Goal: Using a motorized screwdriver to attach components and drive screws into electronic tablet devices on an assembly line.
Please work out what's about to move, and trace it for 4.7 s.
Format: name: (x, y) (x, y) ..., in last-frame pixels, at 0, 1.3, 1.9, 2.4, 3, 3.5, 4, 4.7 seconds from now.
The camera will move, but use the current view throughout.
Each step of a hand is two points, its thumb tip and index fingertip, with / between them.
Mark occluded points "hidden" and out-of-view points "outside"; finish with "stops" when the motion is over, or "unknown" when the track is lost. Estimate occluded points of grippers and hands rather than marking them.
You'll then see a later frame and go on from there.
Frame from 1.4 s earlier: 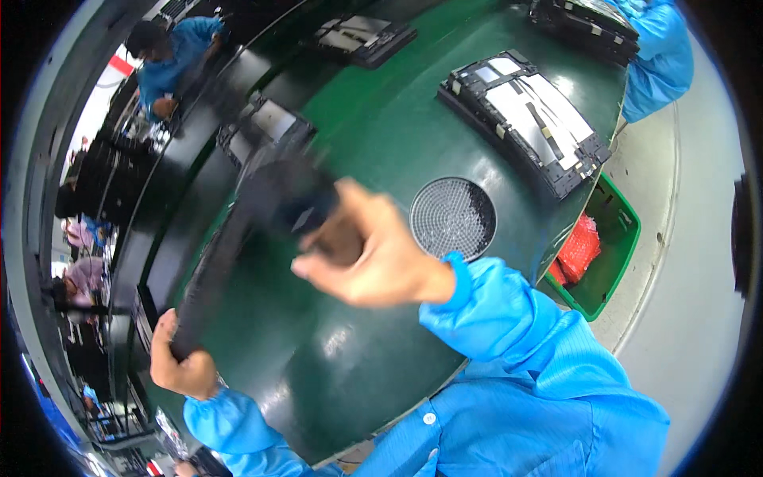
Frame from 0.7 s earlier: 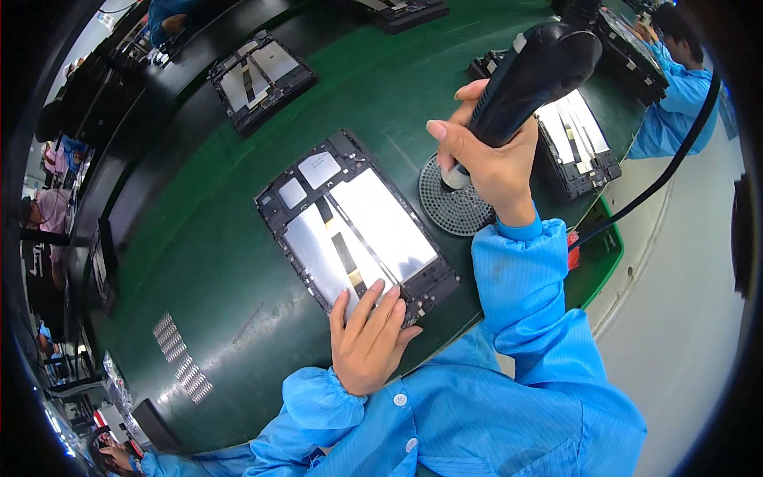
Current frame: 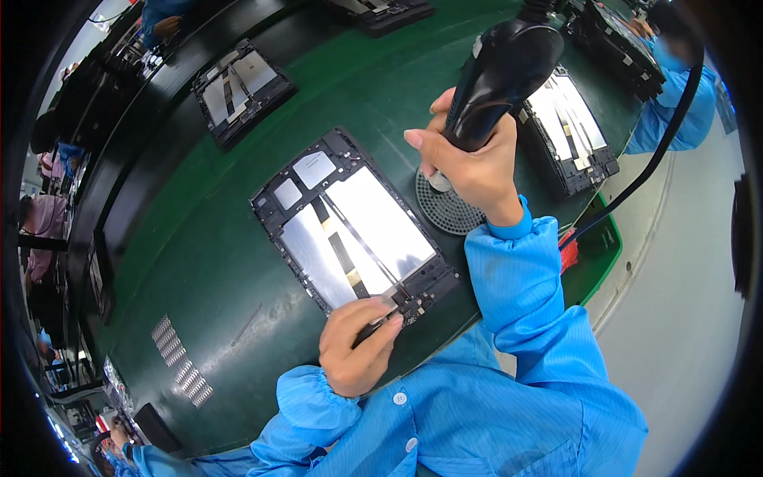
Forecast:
black electric screwdriver: (491, 93) (290, 145) (268, 146) (256, 158) (180, 222) (169, 215) (257, 161) (299, 134)
sheet of small metal clips: (168, 340) (168, 340) (168, 340) (168, 340) (168, 340) (168, 340) (168, 340) (275, 308)
left hand: (391, 324)/(394, 318) (301, 239)/(297, 241) (302, 241)/(302, 243) (293, 244)/(293, 246) (251, 341)/(246, 338) (549, 402)/(562, 386) (316, 332)/(301, 325) (273, 312)/(246, 316)
right hand: (413, 137)/(431, 109) (249, 221)/(249, 186) (233, 220)/(227, 179) (230, 232)/(223, 201) (201, 265)/(202, 221) (209, 250)/(199, 202) (230, 237)/(228, 208) (255, 210)/(258, 175)

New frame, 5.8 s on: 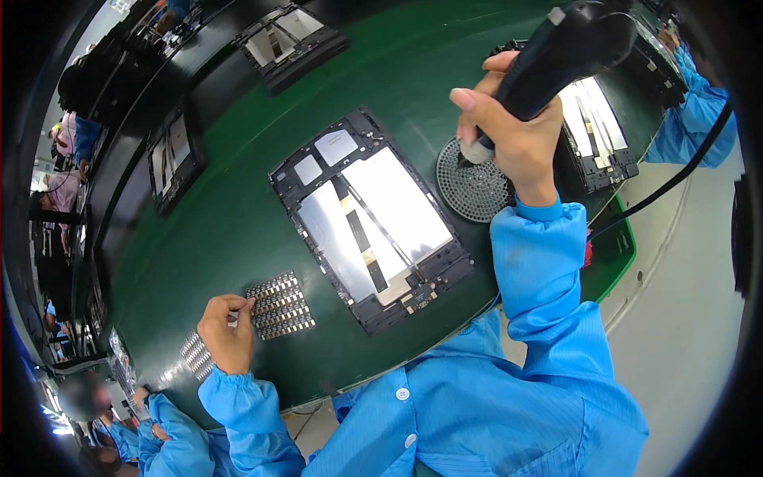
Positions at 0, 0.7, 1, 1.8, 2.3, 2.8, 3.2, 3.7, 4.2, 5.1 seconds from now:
black electric screwdriver: (542, 74) (503, 71) (493, 76) (322, 82) (324, 85) (391, 94) outside (399, 406) (372, 134) (358, 148)
open tablet chassis: (370, 221) (370, 221) (370, 221) (370, 221) (370, 221) (370, 221) (393, 204) (376, 160) (344, 73) (283, 49)
open tablet chassis: (290, 45) (290, 45) (290, 45) (290, 45) (290, 45) (290, 45) (290, 45) (290, 45) (290, 45) (203, 112)
sheet of small metal clips: (280, 305) (267, 295) stops
left hand: (249, 306)/(241, 303) (292, 293)/(288, 289) (302, 278)/(295, 263) (317, 265)/(314, 255) (306, 270)/(309, 257) (292, 272)/(293, 255) (407, 313)/(399, 281) (393, 258)/(385, 223) (353, 143)/(340, 115) (188, 163)/(183, 139)
right hand: (457, 95)/(479, 69) (423, 113)/(445, 85) (414, 119)/(434, 89) (241, 183)/(245, 142) (244, 187)/(249, 151) (248, 182)/(261, 123) outside/(220, 388) outside/(241, 386) (334, 221)/(339, 166) (345, 189)/(361, 154)

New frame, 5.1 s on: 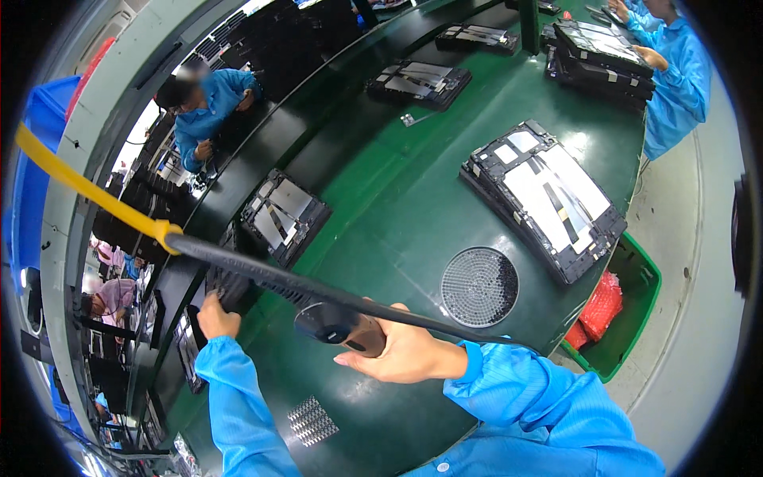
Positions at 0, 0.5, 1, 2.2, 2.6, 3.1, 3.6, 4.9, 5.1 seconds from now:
black electric screwdriver: (342, 327) (349, 260) (349, 260) (349, 260) (349, 260) (373, 247) (509, 206) (473, 247) (404, 311)
open tablet chassis: (229, 272) (286, 363) (351, 357) (390, 361) stops
left hand: (227, 314)/(219, 293) (277, 408)/(262, 394) (412, 425)/(391, 411) (411, 412)/(391, 396) (425, 412)/(400, 393) (443, 415)/(423, 403) (314, 303)/(315, 299) (337, 399)/(336, 392) (328, 402)/(333, 398)
right hand: (341, 358)/(349, 327) outside/(418, 421) (393, 124)/(401, 114) (552, 74)/(557, 43) (518, 376)/(535, 366) (360, 270)/(370, 239) (463, 225)/(471, 202) (446, 242)/(451, 212) (393, 296)/(392, 269)

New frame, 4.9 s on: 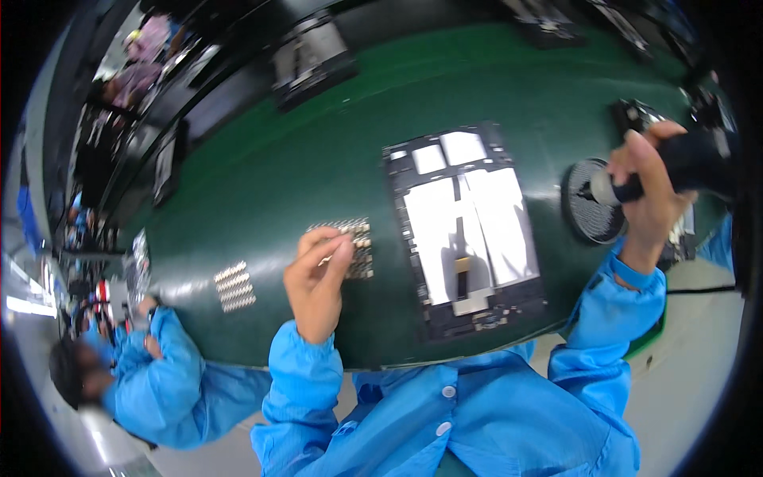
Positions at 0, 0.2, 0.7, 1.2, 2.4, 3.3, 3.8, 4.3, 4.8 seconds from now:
black electric screwdriver: (668, 169) (626, 172) (464, 132) (466, 122) (418, 128) (410, 149) (392, 147) (655, 112) (617, 103)
sheet of small metal clips: (346, 248) (346, 248) (346, 248) (346, 248) (346, 248) (346, 248) (348, 254) (328, 265) (342, 267)
left hand: (349, 249)/(351, 239) (333, 249)/(341, 246) (353, 241)/(359, 241) (393, 226)/(392, 223) (410, 213)/(405, 216) (409, 210)/(402, 214) (331, 258)/(314, 230) (297, 254)/(290, 244) (326, 251)/(319, 249)
right hand: (629, 141)/(644, 121) (586, 145)/(603, 115) (373, 168)/(386, 134) (385, 162)/(396, 127) (355, 175)/(360, 139) (350, 197)/(359, 173) (328, 209)/(332, 181) (563, 113)/(572, 82) (549, 105)/(565, 90)

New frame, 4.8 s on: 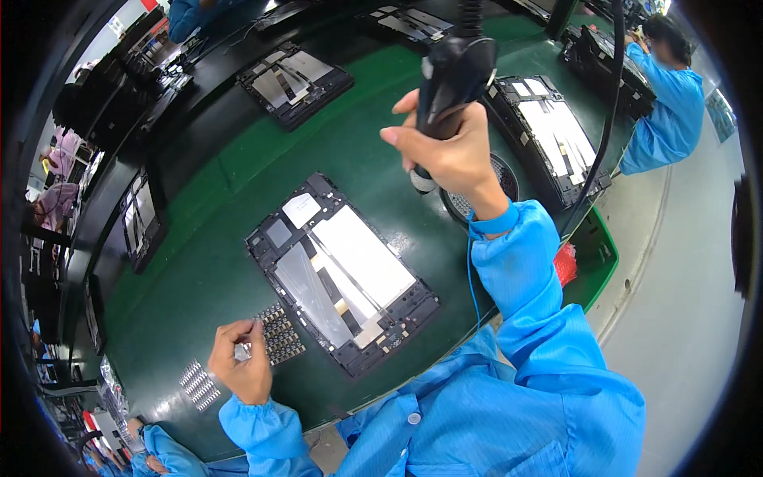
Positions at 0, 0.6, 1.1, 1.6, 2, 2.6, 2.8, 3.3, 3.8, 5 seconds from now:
black electric screwdriver: (447, 101) (451, 103) (513, 101) (535, 106) (533, 102) (394, 129) (385, 131) (377, 138) (465, 113) (544, 190)
open tablet chassis: (341, 274) (341, 274) (341, 274) (341, 274) (341, 274) (341, 274) (341, 274) (341, 274) (426, 243) (152, 211)
left hand: (257, 327)/(250, 327) (258, 300)/(253, 296) (292, 277)/(288, 272) (310, 275)/(308, 270) (320, 290)/(319, 283) (306, 277)/(301, 274) (304, 276)/(297, 269) (317, 289)/(317, 273) (475, 325)/(466, 299) (177, 251)/(157, 226)
right hand: (386, 135)/(399, 113) (387, 139)/(398, 116) (455, 113)/(465, 104) (476, 116)/(486, 108) (480, 112)/(489, 99) (321, 206)/(322, 173) (319, 206)/(319, 172) (315, 216)/(318, 185) (406, 179)/(410, 141) (532, 281)/(512, 275)

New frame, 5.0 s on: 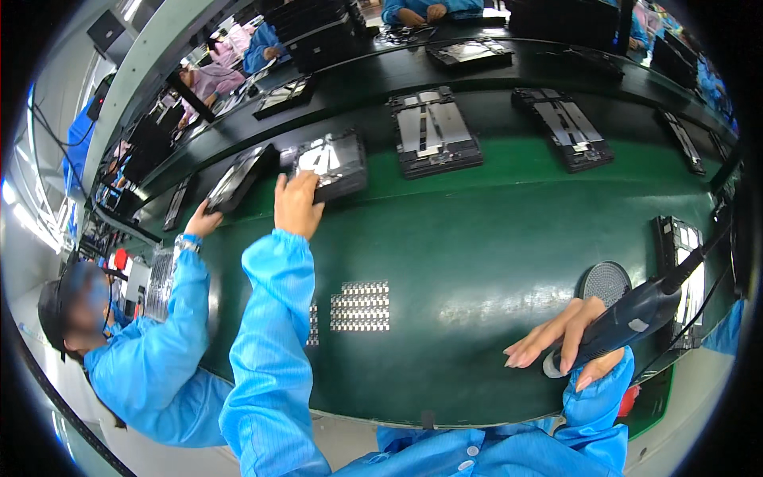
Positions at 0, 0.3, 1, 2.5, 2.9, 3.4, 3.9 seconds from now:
black electric screwdriver: (620, 324) (612, 310) (635, 258) (687, 275) (632, 258) (601, 238) (571, 227)
open tablet chassis: (324, 167) (350, 158) stops
open tablet chassis: (434, 131) (443, 129) (463, 197) (538, 315) stops
left hand: (320, 206)/(315, 178) (417, 185)/(425, 151) (395, 215)/(407, 192) (486, 323)/(482, 317) (500, 291)/(497, 284) stops
right hand: (575, 386)/(566, 373) (566, 379)/(556, 346) (596, 299)/(602, 272) (657, 264)/(672, 245) (552, 271)/(578, 247) (527, 255)/(548, 232) (501, 251)/(519, 227)

